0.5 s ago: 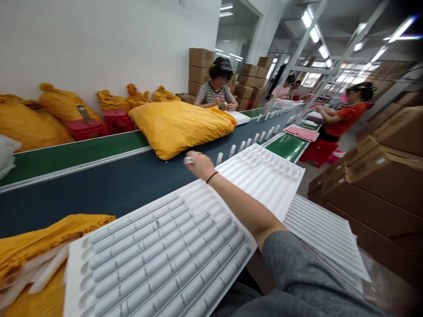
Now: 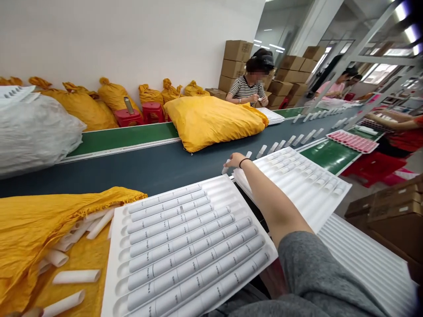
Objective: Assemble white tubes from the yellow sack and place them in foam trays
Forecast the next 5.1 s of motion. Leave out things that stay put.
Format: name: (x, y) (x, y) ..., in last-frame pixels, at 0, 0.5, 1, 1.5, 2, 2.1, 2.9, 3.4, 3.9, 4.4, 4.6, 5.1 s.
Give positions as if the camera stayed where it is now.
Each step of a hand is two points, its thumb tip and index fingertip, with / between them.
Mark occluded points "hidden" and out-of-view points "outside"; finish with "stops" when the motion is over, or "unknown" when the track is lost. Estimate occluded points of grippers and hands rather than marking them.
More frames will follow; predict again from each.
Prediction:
white capped tube: (225, 168) (218, 177) stops
white tube cap: hidden hidden (157, 252) (154, 258) (165, 255) (165, 255) (215, 168) (200, 173) (204, 168) (222, 164) (224, 166) (229, 159)
white printed tube base: hidden (220, 213) (199, 238) (188, 241) (189, 242) (187, 241) (216, 174) (209, 174) (214, 173) (218, 172) (219, 173) (231, 166)
white tube cap: hidden hidden hidden hidden hidden hidden hidden (94, 254) (34, 270) (67, 256) (105, 242) (153, 246)
right hand: (225, 164)/(230, 160) (231, 211)/(229, 214) (207, 246)/(196, 234) (195, 249)/(180, 238) (184, 250)/(178, 237) (182, 266)/(174, 234) (215, 174)/(218, 171) (228, 177)/(228, 172) (203, 170)/(206, 167) (215, 170)/(218, 166) (216, 166)/(221, 160) (227, 222)/(230, 226)

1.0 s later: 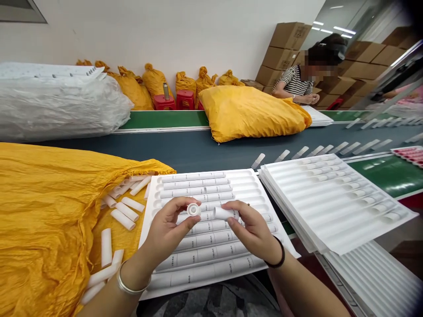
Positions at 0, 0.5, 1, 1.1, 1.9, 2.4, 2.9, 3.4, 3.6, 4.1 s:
white tube cap: (193, 210) (190, 214) (197, 216) (197, 216) (243, 159) (227, 161) (229, 159) (247, 159) (249, 162) (254, 156)
white printed tube base: (225, 213) (215, 212) (213, 215) (212, 214) (241, 165) (236, 164) (240, 165) (242, 166) (243, 166) (258, 162)
white tube cap: hidden hidden hidden hidden hidden (136, 205) (105, 199) (123, 198) (150, 195) (186, 207)
left hand: (198, 218)/(198, 205) (197, 225)/(200, 203) (191, 224)/(197, 207) (190, 227)/(196, 204) unknown
right hand: (231, 221)/(224, 208) (221, 219)/(211, 206) (211, 218)/(205, 208) (208, 230)/(203, 204) (240, 166)/(244, 164) (256, 169)/(256, 166) (229, 160)/(231, 157) (240, 162)/(244, 159) (243, 158)/(249, 153) (247, 211)/(249, 216)

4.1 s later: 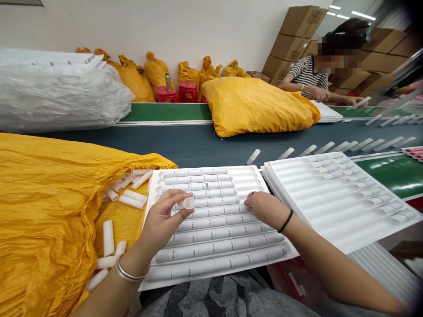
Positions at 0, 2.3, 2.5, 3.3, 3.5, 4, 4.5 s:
white tube cap: (187, 203) (269, 140) (261, 146) (266, 152) stops
white printed tube base: (245, 207) hidden hidden (260, 159) stops
white tube cap: hidden hidden hidden (184, 194) (204, 192) (188, 186) (191, 207)
white printed tube base: hidden hidden hidden (239, 175) (231, 170) (219, 195) (215, 199)
right hand: (249, 208)/(250, 213) (238, 151)/(240, 145) (239, 152)/(241, 150) (241, 172)/(238, 174) (230, 179)/(228, 180) (224, 196)/(218, 189) (227, 201)/(213, 194)

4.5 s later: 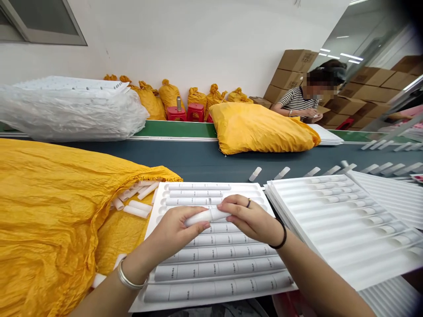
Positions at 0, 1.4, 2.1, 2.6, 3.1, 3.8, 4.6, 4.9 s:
white tube cap: (198, 218) (252, 172) stops
white printed tube base: (221, 212) (247, 178) stops
white tube cap: hidden (142, 206) (190, 206) (193, 221) (195, 226) (243, 171) stops
white printed tube base: hidden hidden (222, 212) (217, 215) (208, 224) (239, 178) stops
white tube cap: hidden hidden hidden hidden hidden (145, 201) (180, 208) (181, 212)
left hand: (207, 223)/(210, 215) (140, 210)/(141, 205) (192, 209)/(181, 199) (200, 228)/(204, 212) (199, 236)/(201, 204) (146, 205)/(149, 198) (184, 212)/(177, 206) (189, 218)/(186, 208)
right hand: (231, 216)/(218, 207) (247, 178)/(251, 174) (227, 213)/(220, 206) (221, 219)/(210, 209) (207, 225)/(201, 216) (239, 170)/(244, 166) (221, 212)/(213, 202) (223, 209)/(214, 199)

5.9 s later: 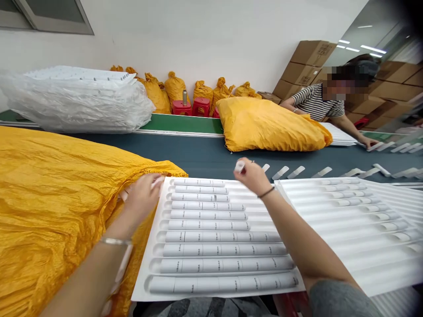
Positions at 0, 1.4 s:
white tube cap: (239, 166) (259, 170)
white printed tube base: (238, 171) (254, 177)
white tube cap: (157, 183) (196, 204)
left hand: (165, 187)/(164, 178) (198, 212)/(200, 198)
right hand: (236, 176)/(235, 171) (239, 202)/(234, 197)

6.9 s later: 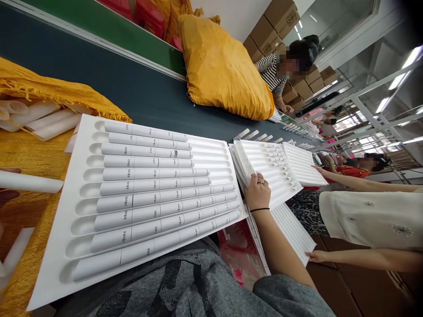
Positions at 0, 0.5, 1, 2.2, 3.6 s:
white tube cap: hidden hidden (127, 178) (183, 196) (231, 134)
white printed tube base: (228, 188) (228, 188) hidden (199, 194) (225, 140)
stack of white foam trays: (268, 172) (273, 172) (286, 173) stops

